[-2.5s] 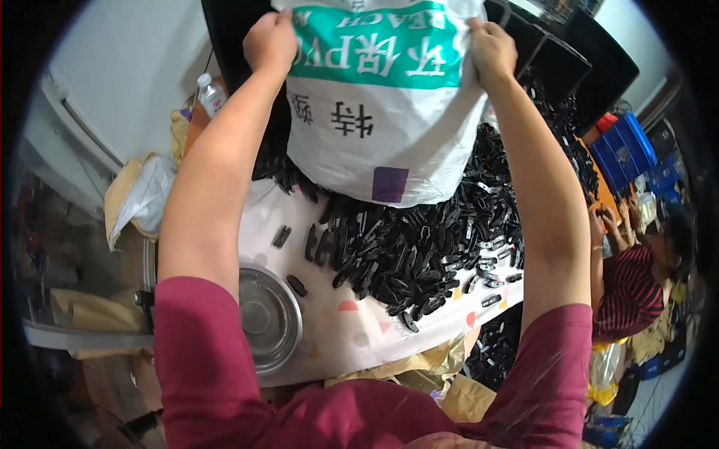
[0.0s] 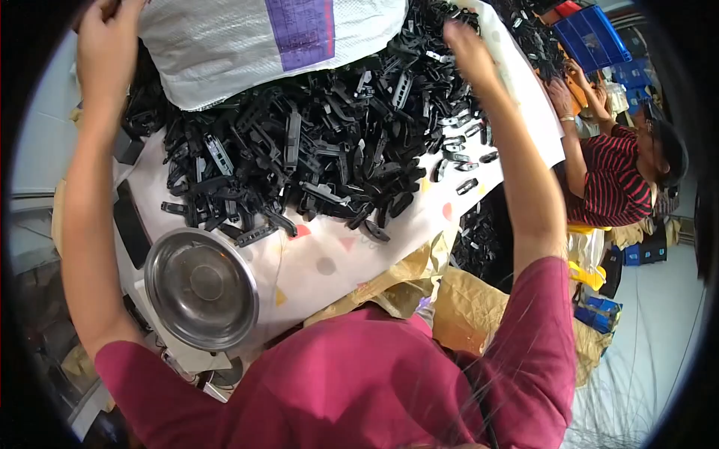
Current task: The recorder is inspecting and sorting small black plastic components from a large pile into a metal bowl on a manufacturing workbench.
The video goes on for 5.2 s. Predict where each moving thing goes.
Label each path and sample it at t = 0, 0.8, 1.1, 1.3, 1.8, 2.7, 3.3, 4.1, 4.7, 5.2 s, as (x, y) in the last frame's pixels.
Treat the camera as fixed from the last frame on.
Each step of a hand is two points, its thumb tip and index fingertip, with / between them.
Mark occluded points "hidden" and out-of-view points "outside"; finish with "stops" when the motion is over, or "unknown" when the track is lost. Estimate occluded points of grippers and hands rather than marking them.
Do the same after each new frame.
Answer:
white woven sack: (270, 43) (275, 123) stops
long black plastic part: hidden hidden hidden (313, 221) (300, 224) (325, 214) (336, 241) (313, 163) (317, 173) (319, 268)
black plastic clip: hidden hidden hidden hidden (380, 187) (372, 179) (347, 272) hidden hidden hidden
black plastic clip: hidden hidden hidden hidden hidden hidden hidden hidden (361, 219) (356, 269)
left hand: outside (283, 186)/(296, 165) (293, 195)/(294, 188) (280, 205)/(263, 166) (266, 226)/(287, 217) (298, 222)/(308, 207) (327, 295)/(328, 252) (314, 175)/(311, 170) (340, 188)/(344, 169) (353, 307)/(347, 252)
right hand: (450, 24)/(451, 20) (402, 162)/(409, 147) (368, 209)/(374, 193) (368, 202)/(374, 190) (384, 195)/(385, 182) (392, 176)/(389, 164) (362, 271)/(366, 265) (365, 193)/(355, 172) (385, 222)/(386, 200) (369, 271)/(381, 250)

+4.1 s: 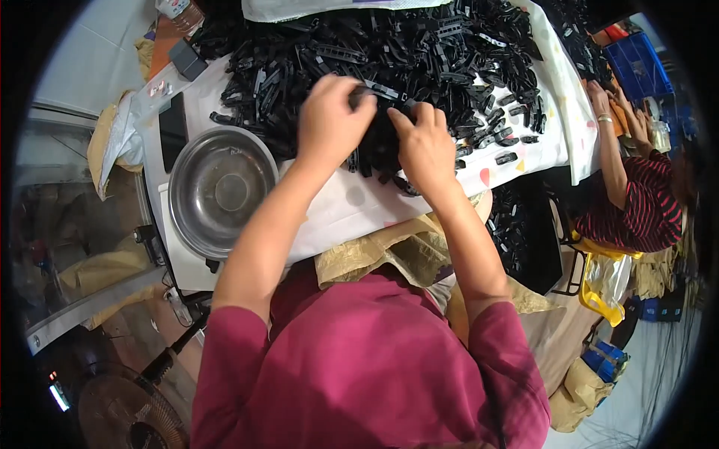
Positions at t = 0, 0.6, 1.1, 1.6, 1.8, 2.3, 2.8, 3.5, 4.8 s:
long black plastic part: (359, 98) (362, 94) (347, 160) (276, 151) (352, 155) (331, 167) (350, 192) (240, 192) hidden
black plastic clip: hidden (396, 131) (383, 151) hidden hidden hidden hidden hidden hidden
black plastic clip: hidden hidden hidden (396, 186) (395, 184) (382, 181) (380, 190) hidden hidden
left hand: (359, 98)/(357, 96) (381, 93)/(387, 86) (372, 173)/(377, 129) (283, 138)/(289, 123) (357, 160)/(339, 144) (356, 165)/(355, 154) (371, 217)/(369, 179) (257, 212)/(244, 192) (333, 155)/(342, 137)
right hand: (404, 134)/(397, 113) (418, 136)/(422, 119) (395, 167)/(411, 147) (390, 199)/(399, 180) (398, 195)/(405, 184) (396, 197)/(399, 186) (394, 206)/(400, 196) (376, 195)/(383, 165) (372, 177)/(374, 162)

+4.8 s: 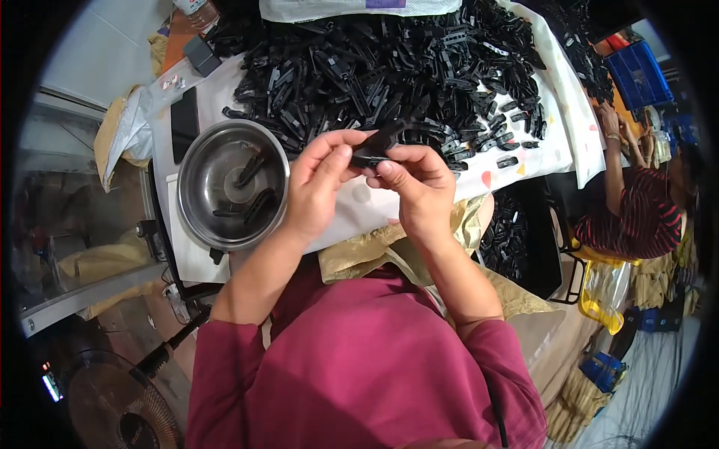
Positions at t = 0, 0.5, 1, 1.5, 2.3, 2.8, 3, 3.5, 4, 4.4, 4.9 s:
long black plastic part: (382, 138) (399, 153) (380, 170) (381, 180) (357, 94) (354, 120) (364, 168) (257, 174) hidden hidden hidden
black plastic clip: (371, 162) (386, 177) (384, 178) hidden hidden hidden hidden hidden hidden hidden hidden
black plastic clip: hidden hidden hidden hidden (413, 129) (390, 158) (390, 162) hidden hidden hidden hidden
black plastic clip: hidden hidden hidden hidden hidden hidden hidden hidden (412, 138) (410, 133) (402, 158)
left hand: (347, 146)/(356, 130) (375, 156)/(380, 142) (375, 188)/(379, 162) (371, 192)/(375, 167) (373, 104)/(377, 103) (395, 141)/(398, 140) (383, 185)/(381, 155) (269, 186)/(260, 154) (372, 115)/(379, 110) (384, 127)/(397, 117) (393, 156)/(401, 135)
right hand: (383, 170)/(385, 156) (396, 189)/(404, 180) (391, 193)/(399, 178) (384, 195)/(397, 172) (431, 138)/(429, 125) (406, 169)/(415, 156) (402, 173)/(414, 146) (388, 154)/(389, 138) (413, 143)/(416, 130) (422, 144)/(421, 125) (413, 170)/(423, 150)

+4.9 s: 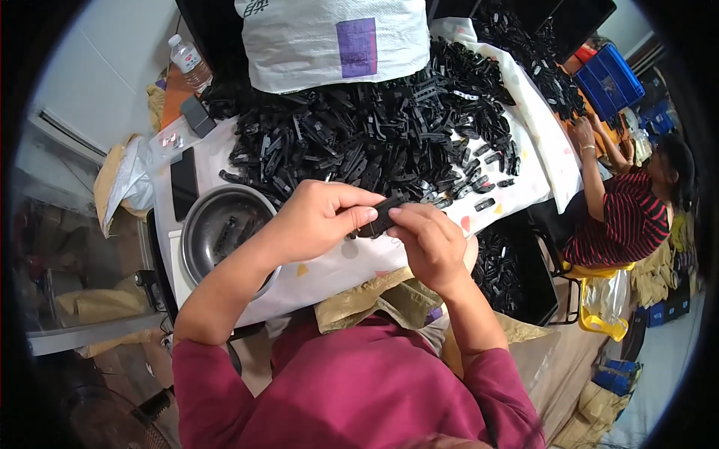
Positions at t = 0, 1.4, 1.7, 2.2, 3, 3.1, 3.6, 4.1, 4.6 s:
black plastic clip: (380, 218) (328, 169) (311, 162) (315, 186) (340, 230) (338, 231) (248, 231) hidden hidden
black plastic clip: hidden (385, 191) (358, 188) (373, 198) (371, 214) (370, 217) hidden hidden hidden
left hand: (372, 217)/(378, 196) (331, 180)/(323, 167) (343, 162)/(339, 148) (348, 190)/(356, 181) (361, 233)/(356, 202) (357, 235)/(352, 205) (256, 239)/(254, 213) (347, 160)/(340, 154) (357, 183)/(356, 161)
right hand: (390, 227)/(397, 210) (376, 188)/(389, 183) (367, 196)/(366, 182) (385, 215)/(384, 198) (383, 225)/(388, 198) (375, 227)/(381, 191) (394, 194)/(390, 184) (378, 198)/(376, 190) (378, 187)/(374, 174)

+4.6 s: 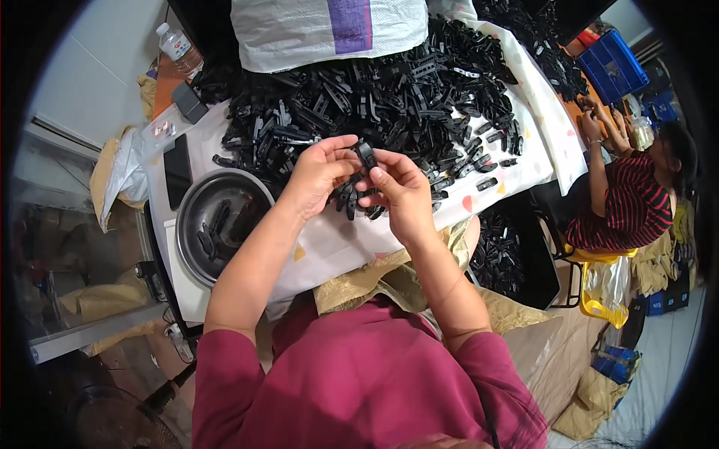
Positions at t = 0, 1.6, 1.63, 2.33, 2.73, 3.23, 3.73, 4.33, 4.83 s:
black plastic clip: (366, 157) (349, 194) (344, 188) (350, 127) (335, 147) (350, 195) (239, 230) hidden hidden
black plastic clip: hidden hidden hidden hidden (377, 146) (380, 184) hidden hidden hidden
left hand: (355, 162)/(353, 139) (333, 194)/(339, 166) (328, 182)/(334, 158) (347, 134)/(344, 124) (356, 133)/(361, 142) (377, 206)/(375, 173) (248, 239)/(238, 212) (346, 150)/(344, 141) (345, 143)/(347, 131)
right hand: (376, 167)/(372, 153) (361, 219)/(378, 188) (361, 216)/(379, 183) (372, 162)/(388, 161) (386, 149)/(385, 127) (390, 189)/(406, 162) (393, 175)/(396, 161) (354, 177)/(351, 170) (406, 178)/(403, 163)

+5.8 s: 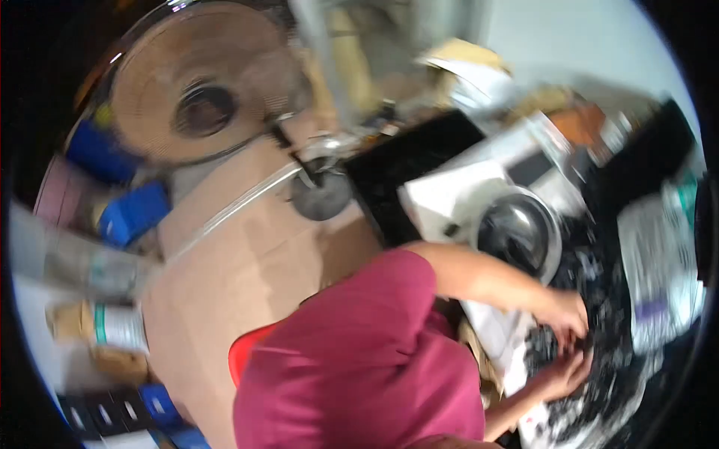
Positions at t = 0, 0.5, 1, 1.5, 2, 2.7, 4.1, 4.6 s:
black plastic clip: (557, 357) (556, 359) (547, 353) (573, 274) (571, 265) (560, 320) hidden hidden
long black plastic part: hidden hidden hidden hidden (577, 292) (574, 334) hidden hidden
black plastic clip: hidden hidden hidden (535, 327) (531, 323) (567, 341) hidden hidden
black plastic clip: hidden hidden hidden hidden hidden hidden (526, 321) (549, 337)
left hand: (575, 334)/(581, 337) (560, 350)/(564, 350) (532, 355)/(560, 347) (566, 273)/(577, 274) (574, 284)/(574, 275) (576, 319)/(579, 316) (531, 273)/(544, 263) (552, 296)/(549, 295)
right hand: (583, 351)/(592, 342) (548, 373)/(561, 369) (535, 362)/(556, 360) (545, 354)/(559, 355) (518, 328)/(523, 337) (551, 346)/(561, 351) (523, 336)/(533, 333) (550, 336)/(562, 330)

